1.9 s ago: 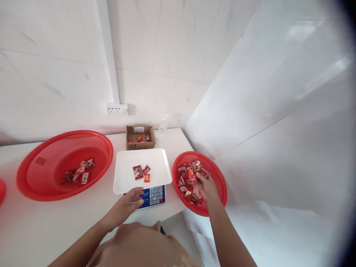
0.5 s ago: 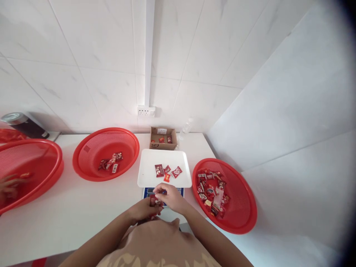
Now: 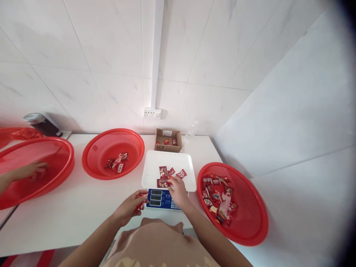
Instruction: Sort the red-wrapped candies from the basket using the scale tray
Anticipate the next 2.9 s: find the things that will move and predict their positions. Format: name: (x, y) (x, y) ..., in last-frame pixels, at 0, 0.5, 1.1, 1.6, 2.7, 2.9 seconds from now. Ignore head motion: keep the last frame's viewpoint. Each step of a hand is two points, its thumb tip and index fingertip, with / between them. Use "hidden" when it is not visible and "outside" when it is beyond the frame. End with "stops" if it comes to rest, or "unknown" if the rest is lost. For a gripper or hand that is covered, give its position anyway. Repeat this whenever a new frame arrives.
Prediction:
red polka-dot candy packet: hidden (151, 196) (167, 202) (179, 173) (176, 172) (176, 172)
left hand: (149, 194)/(149, 194) (156, 197)/(156, 192) (162, 201)/(161, 192) (153, 200)/(153, 192) (151, 198)/(151, 194) (152, 197)/(151, 193)
right hand: (169, 187)/(166, 182) (164, 189)/(162, 182) (166, 199)/(166, 193) (181, 180)/(180, 172) (174, 182)/(174, 175) (167, 178)/(168, 168)

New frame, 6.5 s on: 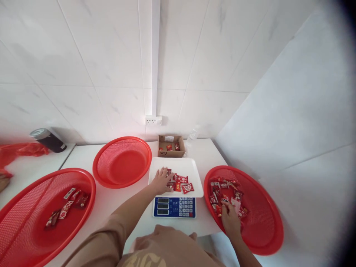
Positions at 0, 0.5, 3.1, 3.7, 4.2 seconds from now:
orange-red candy packet: hidden hidden (191, 187) (168, 179) (168, 179)
left hand: (173, 192)/(173, 175) (161, 174)/(165, 170) (134, 166)/(132, 164) (149, 190)/(147, 184) (168, 196)/(164, 190)
right hand: (224, 205)/(221, 203) (226, 206)/(222, 203) (195, 190)/(193, 181) unknown

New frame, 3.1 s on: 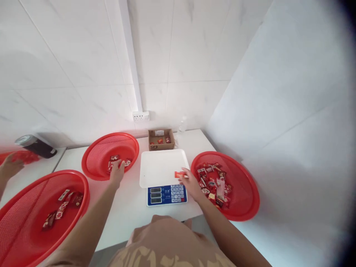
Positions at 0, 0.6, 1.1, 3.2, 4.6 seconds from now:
orange-red candy packet: (180, 174) (159, 169) stops
left hand: (123, 161)/(122, 159) (139, 181)/(138, 176) (156, 184)/(154, 179) (158, 181)/(158, 179) (156, 177)/(154, 174)

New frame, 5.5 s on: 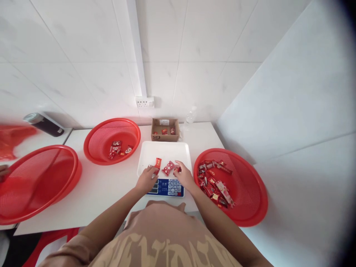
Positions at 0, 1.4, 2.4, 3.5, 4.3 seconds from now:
dark red candy packet: (154, 174) (152, 166) stops
red and white candy packet: hidden hidden (199, 168) (162, 172) (160, 170)
left hand: (156, 176)/(159, 171) (151, 176)/(151, 171) (168, 182)/(167, 177) (160, 176)/(159, 168) (151, 184)/(152, 177)
right hand: (175, 171)/(174, 161) (199, 179)/(201, 169) (199, 167)/(198, 164) (178, 174)/(177, 172) (192, 175)/(190, 167)

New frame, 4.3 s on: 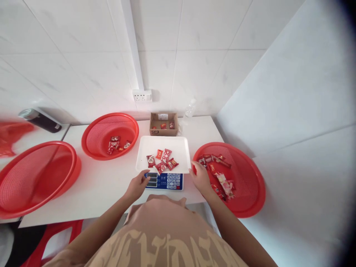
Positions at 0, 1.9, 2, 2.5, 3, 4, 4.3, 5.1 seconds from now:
red plastic mesh basket: (34, 179) (49, 161) (70, 148) (111, 144) (114, 138) (110, 136) stops
dark red candy packet: (151, 161) (151, 161) (151, 161) (151, 161) (151, 161) (151, 160) (153, 161) (111, 153)
left hand: (149, 178)/(150, 172) (72, 176)/(77, 166) (72, 176)/(81, 165) (86, 165)/(93, 158) (94, 161)/(101, 157) (150, 162)/(152, 155) (151, 162)/(155, 157) (160, 169)/(162, 163)
right hand: (190, 169)/(189, 161) (192, 177)/(190, 167) stops

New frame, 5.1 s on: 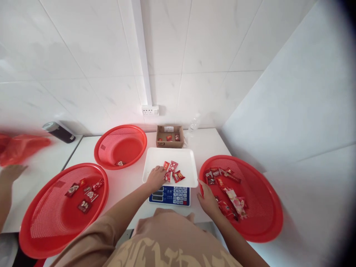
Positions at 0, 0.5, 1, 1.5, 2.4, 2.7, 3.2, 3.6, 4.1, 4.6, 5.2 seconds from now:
orange-red candy packet: (166, 165) (166, 165) (166, 165) (166, 165) (162, 167) (160, 176) (159, 180) (156, 182) hidden hidden hidden
red polka-dot candy packet: (173, 166) (173, 166) (176, 168) (152, 155) (112, 155) stops
red and gold candy packet: (178, 177) (178, 177) (178, 177) (178, 177) (182, 174) (179, 174) (167, 178) (165, 177) hidden hidden hidden
red and white candy packet: (167, 177) (130, 154) stops
left hand: (167, 182)/(169, 176) (151, 156)/(150, 150) (178, 179)/(178, 168) (150, 158)/(155, 156) (159, 171)/(165, 167) (165, 176)/(163, 173) (162, 170)/(161, 173) (161, 170)/(161, 173) (163, 167)/(167, 172) (115, 144)/(125, 144) (161, 172)/(164, 170)
right hand: (200, 193)/(198, 180) (199, 192)/(197, 180) (200, 192)/(198, 180) (200, 193)/(198, 180) (184, 182)/(179, 172) (183, 177)/(178, 174) (171, 179)/(168, 175) (166, 179)/(165, 178) (162, 176)/(158, 166) (216, 182)/(219, 174) (226, 185)/(225, 179)

